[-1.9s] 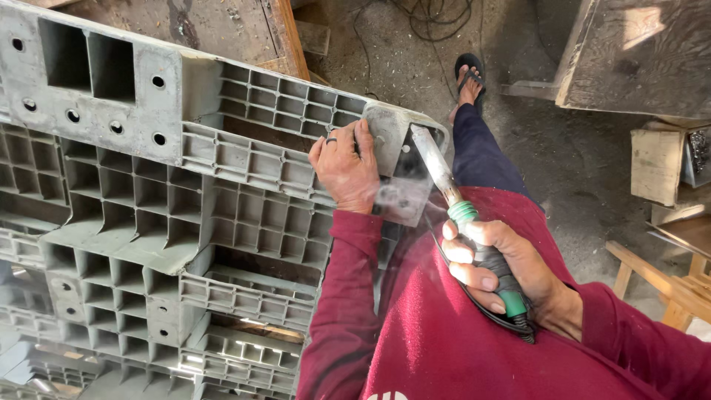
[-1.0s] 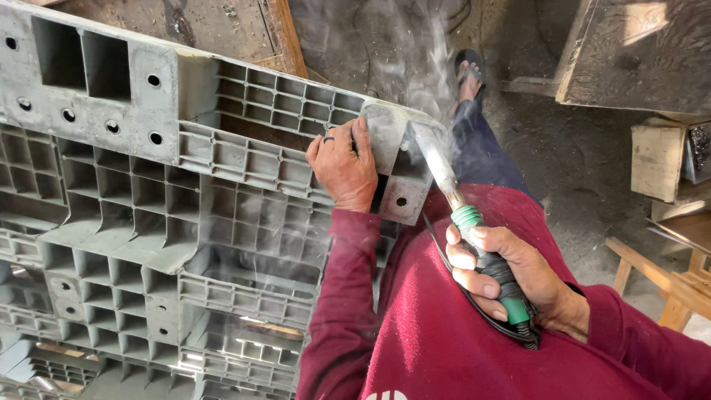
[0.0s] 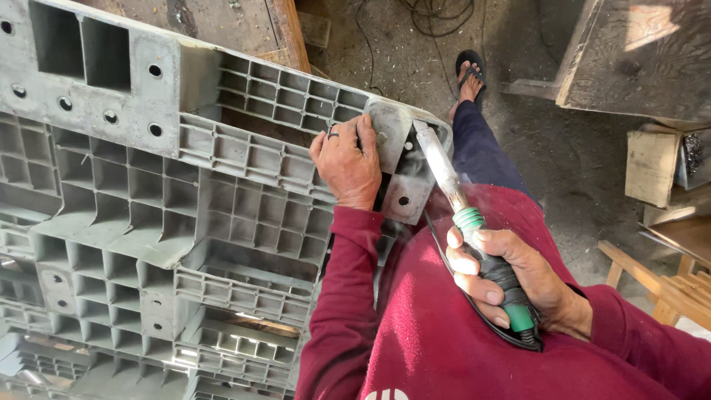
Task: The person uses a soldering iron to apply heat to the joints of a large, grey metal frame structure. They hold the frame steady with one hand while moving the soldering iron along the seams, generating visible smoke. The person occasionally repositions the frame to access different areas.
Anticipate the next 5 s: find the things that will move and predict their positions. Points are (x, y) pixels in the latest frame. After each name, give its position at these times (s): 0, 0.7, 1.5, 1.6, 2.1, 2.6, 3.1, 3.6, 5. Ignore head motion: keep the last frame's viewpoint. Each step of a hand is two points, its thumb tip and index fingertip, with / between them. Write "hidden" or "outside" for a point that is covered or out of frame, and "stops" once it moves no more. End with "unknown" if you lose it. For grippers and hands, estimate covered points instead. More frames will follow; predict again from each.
soldering iron with green and black handle: (464, 213) (471, 211) (465, 210) (465, 209) (600, 162) (559, 95) (559, 20) outside outside
left hand: (365, 118)/(363, 120) (365, 118)/(362, 121) (366, 118)/(364, 122) (365, 117)/(364, 120) (358, 119)/(356, 119) (353, 124)/(342, 113) (420, 155)/(381, 189) stops
right hand: (482, 232)/(457, 244) (485, 229)/(461, 237) (482, 230)/(457, 238) (482, 227)/(456, 236) (622, 205)/(581, 190) (604, 137)/(584, 85) (635, 7)/outside outside outside

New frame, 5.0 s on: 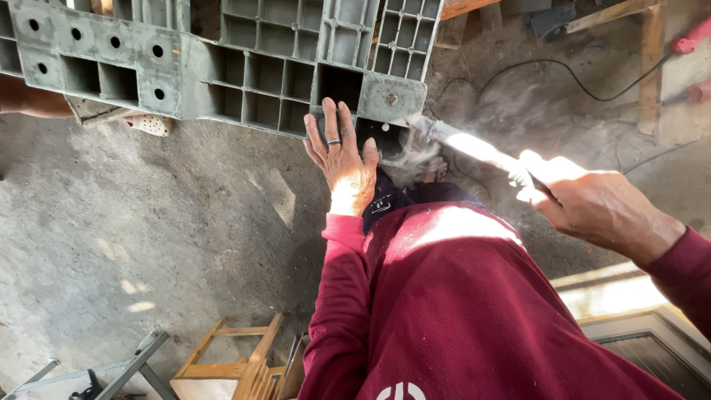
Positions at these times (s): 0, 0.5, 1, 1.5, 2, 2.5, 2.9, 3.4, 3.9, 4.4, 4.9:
soldering iron with green and black handle: (513, 169) (522, 155) (470, 208) (417, 234) (426, 222) (429, 224) (430, 227) (428, 226) (427, 225) (430, 225) (433, 225)
left hand: (374, 143)/(341, 105) (374, 142)/(341, 105) (387, 146)/(383, 117) (393, 138)/(389, 103) (394, 135)/(386, 104) (394, 135)/(389, 102) (393, 135)/(388, 102) (392, 134)/(385, 104) (391, 136)/(386, 105) (390, 134)/(386, 103) (385, 134)/(379, 101)
right hand: (544, 205)/(550, 196) (541, 187)/(573, 205) (476, 235)/(472, 235) (419, 260)/(419, 237) (429, 254)/(431, 226) (434, 250)/(430, 227) (436, 259)/(436, 228) (430, 250)/(430, 227) (431, 249)/(427, 229) (434, 254)/(436, 228) (442, 265)/(451, 256)

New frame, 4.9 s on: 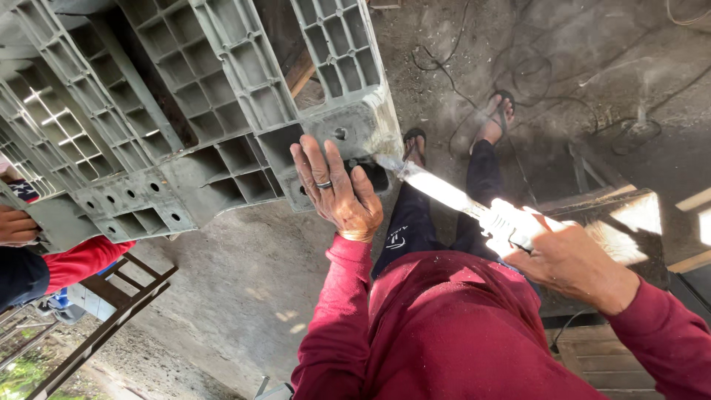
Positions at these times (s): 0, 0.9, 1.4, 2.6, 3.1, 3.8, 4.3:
soldering iron with green and black handle: (482, 214) (460, 231) (465, 229) (468, 231) (485, 225) (487, 200) (595, 61)
left hand: (355, 167)/(327, 140) (358, 168)/(334, 136) (358, 167)/(334, 135) (355, 167)/(333, 135) (357, 176)/(327, 142) (356, 178)/(337, 154) (548, 157)/(584, 161)
right hand: (509, 261)/(520, 244) (475, 265)/(466, 234) (477, 260)/(470, 231) (484, 263)/(469, 230) (502, 262)/(504, 225) (495, 243)/(494, 214) (575, 139)/(580, 83)

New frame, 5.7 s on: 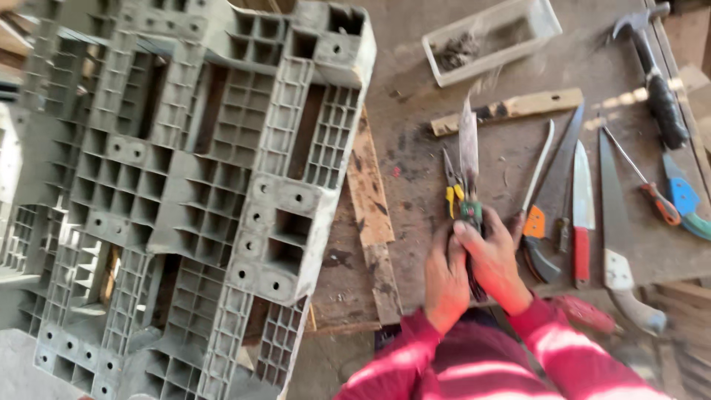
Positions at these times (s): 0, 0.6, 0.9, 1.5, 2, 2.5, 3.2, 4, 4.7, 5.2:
soldering iron with green and black handle: (471, 200) (496, 149) (495, 154) (485, 145) (467, 152) (370, 271) (281, 387) (308, 395) (310, 393) (305, 391)
crumpled grey rag wad: (457, 52) (457, 52) (463, 58) (441, 41) (427, 111) (360, 291) outside outside outside outside
left hand: (455, 236)/(458, 219) (470, 60)/(470, 53) (462, 64)/(461, 60) (424, 41)/(436, 34) (423, 111)/(419, 101) (340, 291)/(344, 276) outside outside outside outside
right hand: (461, 228)/(464, 214) (483, 165)/(485, 157) (481, 165)/(484, 157) (475, 160)/(475, 151) (461, 176)/(458, 160) (377, 299)/(366, 274) outside/(283, 382) outside/(310, 397) outside/(312, 393) outside/(305, 393)

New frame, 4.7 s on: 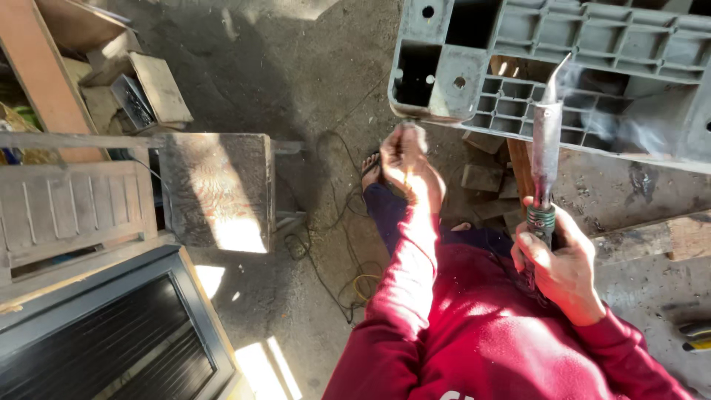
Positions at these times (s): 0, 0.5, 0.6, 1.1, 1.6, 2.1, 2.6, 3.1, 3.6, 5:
soldering iron with green and black handle: (541, 203) (538, 193) (530, 191) (510, 177) (514, 171) (553, 195) (503, 205) (570, 234) outside (522, 220)
crumpled grey rag wad: (410, 137) (406, 119) (428, 130) (455, 146) (443, 133) (430, 120) (416, 106) (517, 199) outside hidden
left hand: (411, 133)/(404, 130) (407, 121)/(407, 121) (422, 122)/(418, 124) (443, 130)/(442, 130) (412, 104)/(416, 94) (397, 110)/(407, 99) (414, 114)/(428, 106) (515, 206)/(525, 199) outside (450, 34)/outside
right hand: (521, 235)/(526, 200) (518, 224)/(523, 189) (512, 221)/(516, 188) (488, 206)/(495, 176) (481, 193)/(502, 166) (515, 208)/(541, 186) (470, 216)/(493, 196) (539, 240)/(557, 224) outside (502, 248)/(523, 224)

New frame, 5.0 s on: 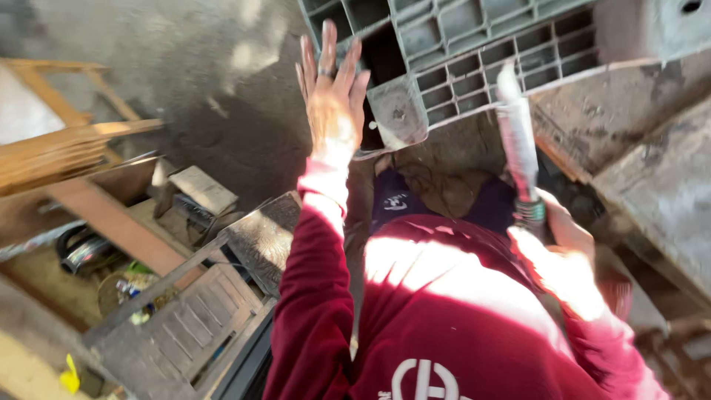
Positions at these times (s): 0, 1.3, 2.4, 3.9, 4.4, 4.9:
soldering iron with green and black handle: (527, 198) (412, 248) (403, 252) (386, 263) (391, 241) (387, 215)
left hand: (364, 76)/(358, 41) (380, 63)/(364, 24) (380, 64)/(362, 23) (377, 64)/(364, 23) stops
right hand: (518, 237)/(532, 199) (405, 275)/(427, 239) (394, 274)/(419, 245) (401, 285)/(371, 274) (375, 264)/(397, 241) (371, 220)/(390, 203)

